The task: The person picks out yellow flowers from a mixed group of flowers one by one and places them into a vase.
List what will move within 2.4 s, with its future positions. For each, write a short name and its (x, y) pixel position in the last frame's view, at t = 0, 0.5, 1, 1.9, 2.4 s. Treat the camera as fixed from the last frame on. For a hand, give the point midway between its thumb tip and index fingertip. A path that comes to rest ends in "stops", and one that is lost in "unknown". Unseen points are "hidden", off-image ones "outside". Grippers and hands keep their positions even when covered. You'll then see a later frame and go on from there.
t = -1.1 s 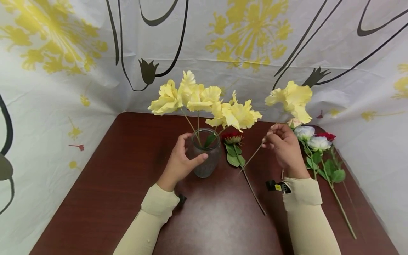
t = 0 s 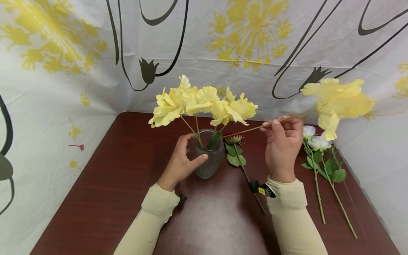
yellow flower with long stem: (326, 110) (283, 116) (257, 112) (258, 110) hidden
right hand: (281, 119) (247, 126) (231, 135) (245, 149) unknown

